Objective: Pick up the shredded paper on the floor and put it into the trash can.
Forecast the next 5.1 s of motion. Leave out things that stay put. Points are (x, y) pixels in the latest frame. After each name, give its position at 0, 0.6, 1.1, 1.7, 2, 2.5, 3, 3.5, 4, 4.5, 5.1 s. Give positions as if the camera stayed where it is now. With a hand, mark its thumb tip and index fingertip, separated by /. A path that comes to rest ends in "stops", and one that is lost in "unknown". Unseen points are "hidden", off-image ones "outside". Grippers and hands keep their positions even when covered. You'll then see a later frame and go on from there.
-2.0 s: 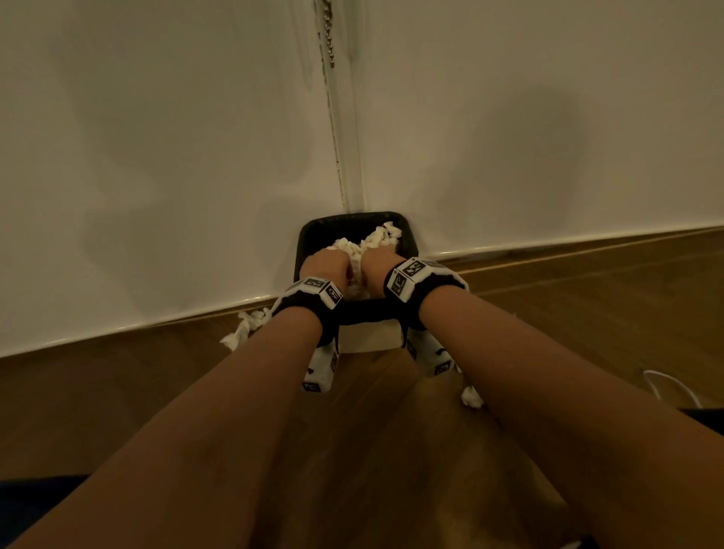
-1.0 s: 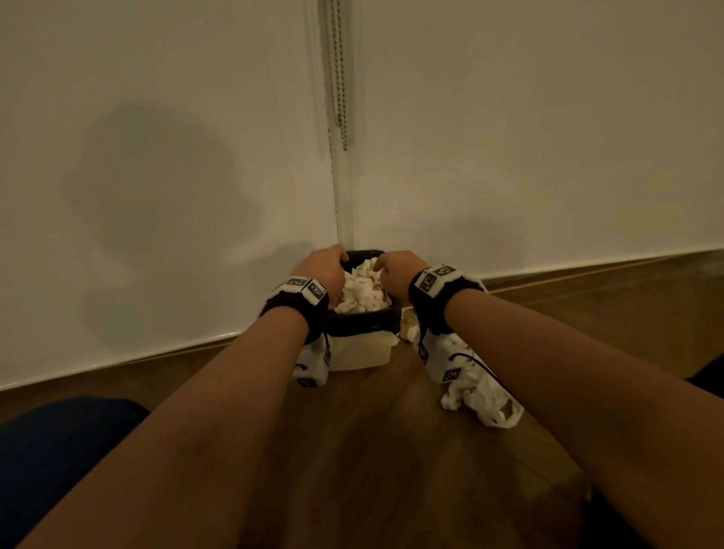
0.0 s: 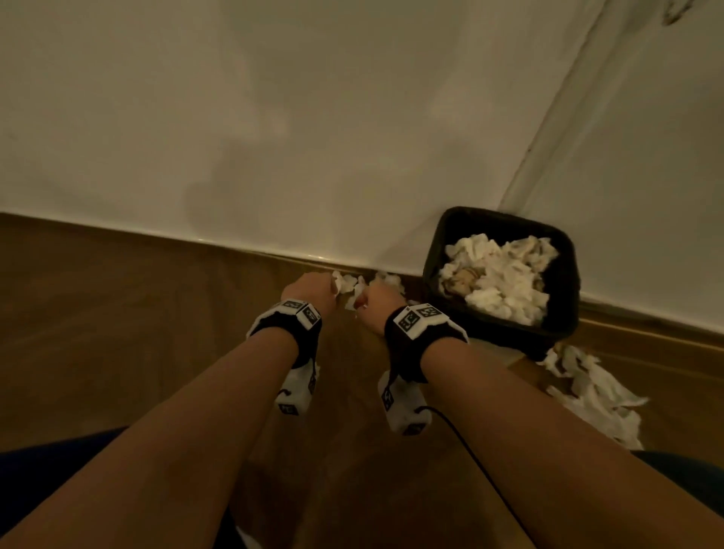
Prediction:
crumpled white paper scraps: (344, 282) (344, 282) (344, 306) (332, 323) (330, 316) (327, 313) (335, 309) (406, 289) (510, 260) (513, 263) (500, 270)
handful of white shredded paper: (359, 293) (359, 293) (363, 314) (367, 312) (372, 295) (377, 306) (379, 296) (476, 284) (561, 260) (526, 258) (501, 270)
left hand: (330, 292)/(332, 289) (335, 308)/(345, 289) (339, 322)/(345, 300) (324, 316)/(322, 314) (321, 319)/(318, 308) (330, 315)/(325, 318) (336, 280)/(332, 307) (392, 220)/(394, 245) (483, 241)/(488, 226) (498, 276)/(492, 256) (484, 278)/(477, 266)
right hand: (361, 301)/(359, 295) (351, 330)/(347, 310) (367, 343)/(366, 335) (371, 321)/(364, 314) (371, 305)/(369, 318) (367, 317)/(359, 311) (358, 298)/(354, 301) (449, 197)/(448, 259) (580, 219)/(562, 244) (519, 260)/(533, 246) (469, 286)/(479, 273)

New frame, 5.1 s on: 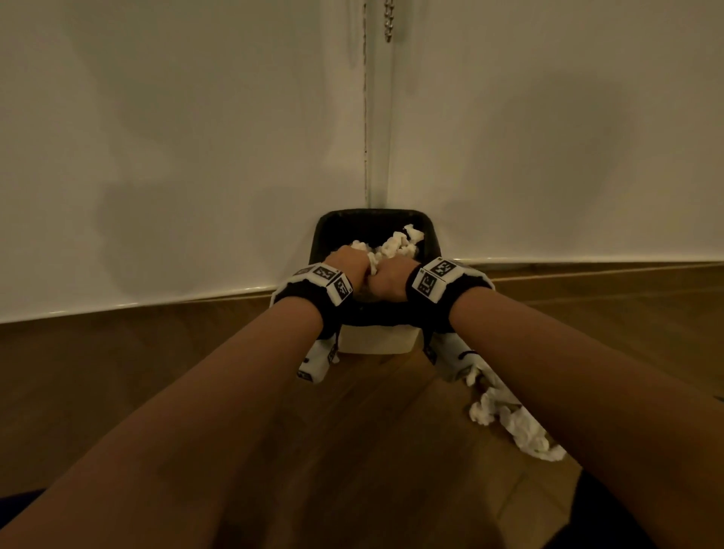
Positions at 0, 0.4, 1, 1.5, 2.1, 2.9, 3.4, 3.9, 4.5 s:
torn white paper pieces: hidden hidden (285, 317) (285, 317) (285, 317) (275, 336) (253, 339) (269, 347) hidden
wad of white paper scraps: hidden hidden (320, 333) (320, 333) (313, 331) (317, 369) (322, 368) (325, 368) (335, 290)
left hand: (364, 270)/(360, 260) (368, 270)/(369, 262) (241, 227)/(256, 228) (278, 341)/(281, 325) (295, 351)/(292, 328) (267, 348)/(270, 347) (259, 328)/(250, 339) (254, 359)/(251, 353) (256, 291)/(260, 261)
right hand: (356, 281)/(367, 266) (374, 267)/(382, 260) (260, 225)/(269, 245) (293, 358)/(297, 346) (307, 357)/(309, 326) (322, 373)/(312, 365) (318, 364)/(323, 380) (312, 359)/(321, 378) (339, 297)/(331, 306)

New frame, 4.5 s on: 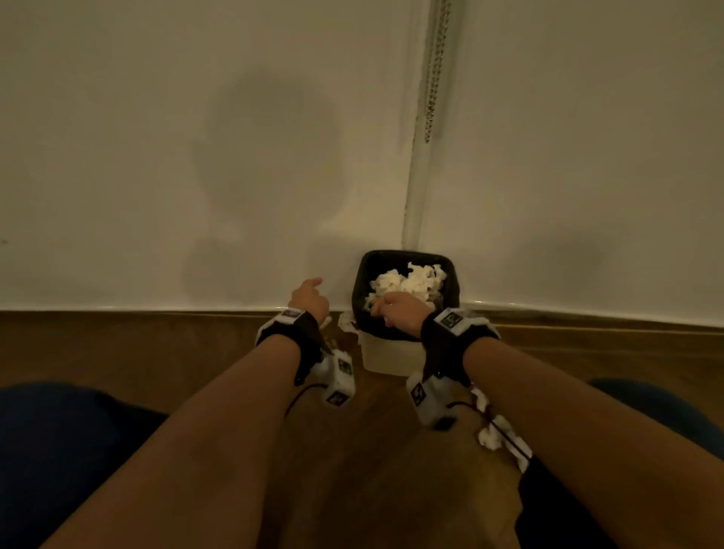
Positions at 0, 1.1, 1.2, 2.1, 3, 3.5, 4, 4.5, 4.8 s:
wad of white paper scraps: (376, 303) (415, 288) (417, 287) (415, 291) hidden hidden hidden hidden hidden
twisted white paper strip: (348, 323) (348, 323) (348, 323) (348, 323) (348, 323) (348, 323) (348, 323) (343, 318) (330, 363)
left hand: (314, 301)/(318, 281) (390, 286)/(392, 264) (401, 293)/(400, 273) (398, 308)/(395, 307) (298, 323)/(303, 324) (322, 356)/(319, 345) (328, 356)/(327, 341) (304, 348)/(307, 345) (301, 344)/(300, 344)

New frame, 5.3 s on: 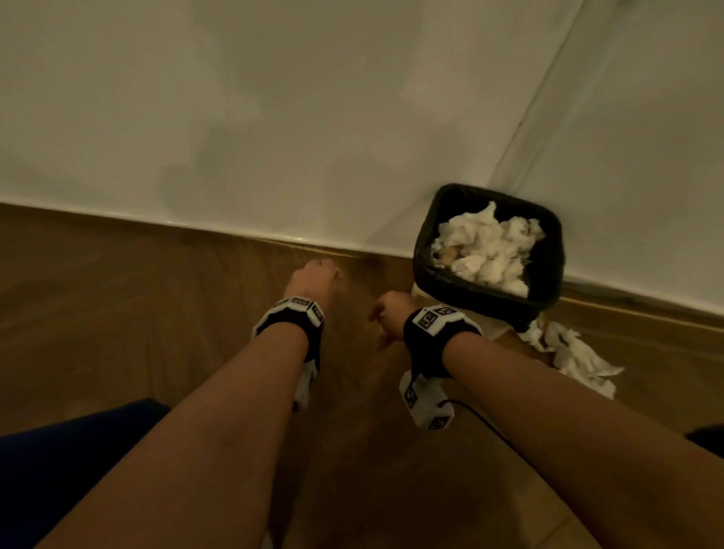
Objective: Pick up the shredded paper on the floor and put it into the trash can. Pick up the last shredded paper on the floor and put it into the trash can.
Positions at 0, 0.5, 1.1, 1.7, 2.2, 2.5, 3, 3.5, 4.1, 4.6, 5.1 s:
twisted white paper strip: (404, 284) (464, 233) (516, 224) (480, 222) hidden hidden hidden hidden hidden hidden hidden
small bunch of white paper shreds: hidden hidden hidden hidden hidden hidden (559, 433) (559, 433) (584, 432) (560, 421) (557, 410)
bunch of white paper strips: hidden hidden hidden hidden hidden hidden (609, 480) (609, 480) (603, 479) (611, 484) (632, 500)
left hand: (334, 271)/(328, 271) (423, 212)/(394, 237) (479, 224)/(481, 204) (468, 219)/(461, 216) (484, 226)/(475, 207) (531, 200)/(527, 196) (707, 304)/(707, 300) (634, 420)/(635, 420) (594, 448)/(591, 445) (567, 415)/(571, 407) (583, 419)/(568, 419)
right hand: (377, 329)/(372, 323) (475, 240)/(461, 240) (523, 228)/(527, 207) (461, 240)/(478, 212) (505, 224)/(501, 236) (570, 215)/(563, 233) outside (695, 472)/(678, 481) (590, 496)/(601, 474) (623, 512)/(609, 491) (623, 480)/(630, 496)

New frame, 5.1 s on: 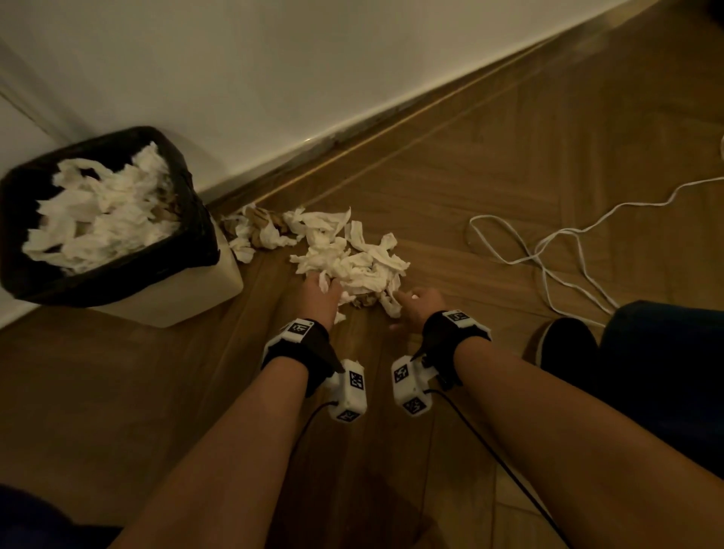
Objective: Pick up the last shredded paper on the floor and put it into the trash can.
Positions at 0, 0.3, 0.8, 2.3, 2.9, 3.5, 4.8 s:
clump of white paper shreds: hidden hidden hidden (357, 283) (357, 283) (350, 305) (292, 306)
clump of white and brown paper: hidden hidden hidden (378, 288) (378, 288) (375, 304) (406, 323)
left hand: (337, 276)/(334, 283) (333, 274)/(348, 289) (266, 218)/(286, 163) (255, 211)/(264, 190) (344, 323)/(367, 281) (339, 318)/(340, 318) (248, 247)/(279, 295)
right hand: (392, 292)/(398, 300) (394, 275)/(395, 307) (335, 236)/(315, 236) (345, 178)/(339, 176) (386, 317)/(405, 268) (388, 309)/(385, 296) (399, 300)/(381, 304)

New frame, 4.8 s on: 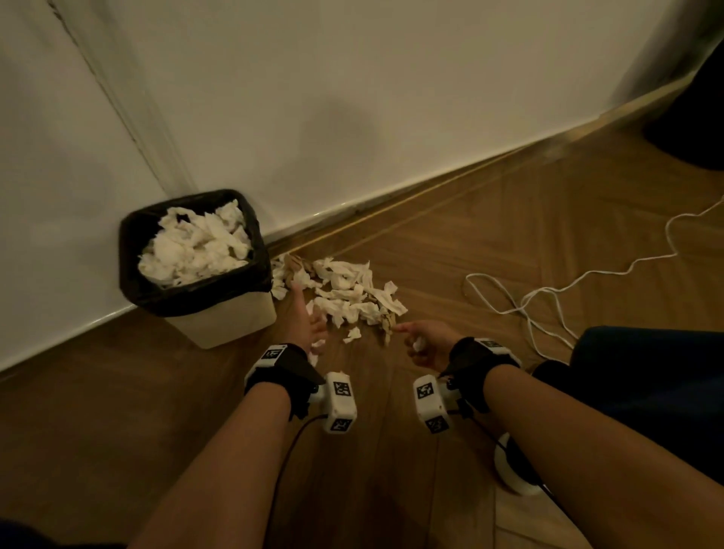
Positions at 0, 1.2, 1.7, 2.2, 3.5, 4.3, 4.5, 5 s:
clump of white paper shreds: (317, 337) (189, 244) (208, 250) hidden hidden hidden hidden hidden
clump of white and brown paper: (417, 344) (213, 247) (211, 247) hidden hidden hidden hidden hidden
small white paper shreds: (339, 311) (339, 311) (339, 311) (339, 311) (339, 311) (317, 315) (312, 319) (319, 317)
long white paper shreds: (388, 299) (388, 299) (388, 299) (388, 299) (388, 299) (396, 324) (399, 323) (413, 335)
left hand: (300, 278)/(319, 317) (170, 243)/(162, 231) (200, 257)/(210, 261) (203, 222)/(208, 211) (332, 332)/(329, 322) (327, 315)/(325, 324) (316, 320)/(313, 310) (332, 311)/(339, 320)
right hand: (410, 332)/(396, 333) (227, 233)/(223, 239) (219, 266)/(229, 273) (272, 254)/(263, 252) (384, 341)/(367, 323) (388, 327)/(387, 328) (392, 325)/(388, 326) (410, 319)/(406, 326)

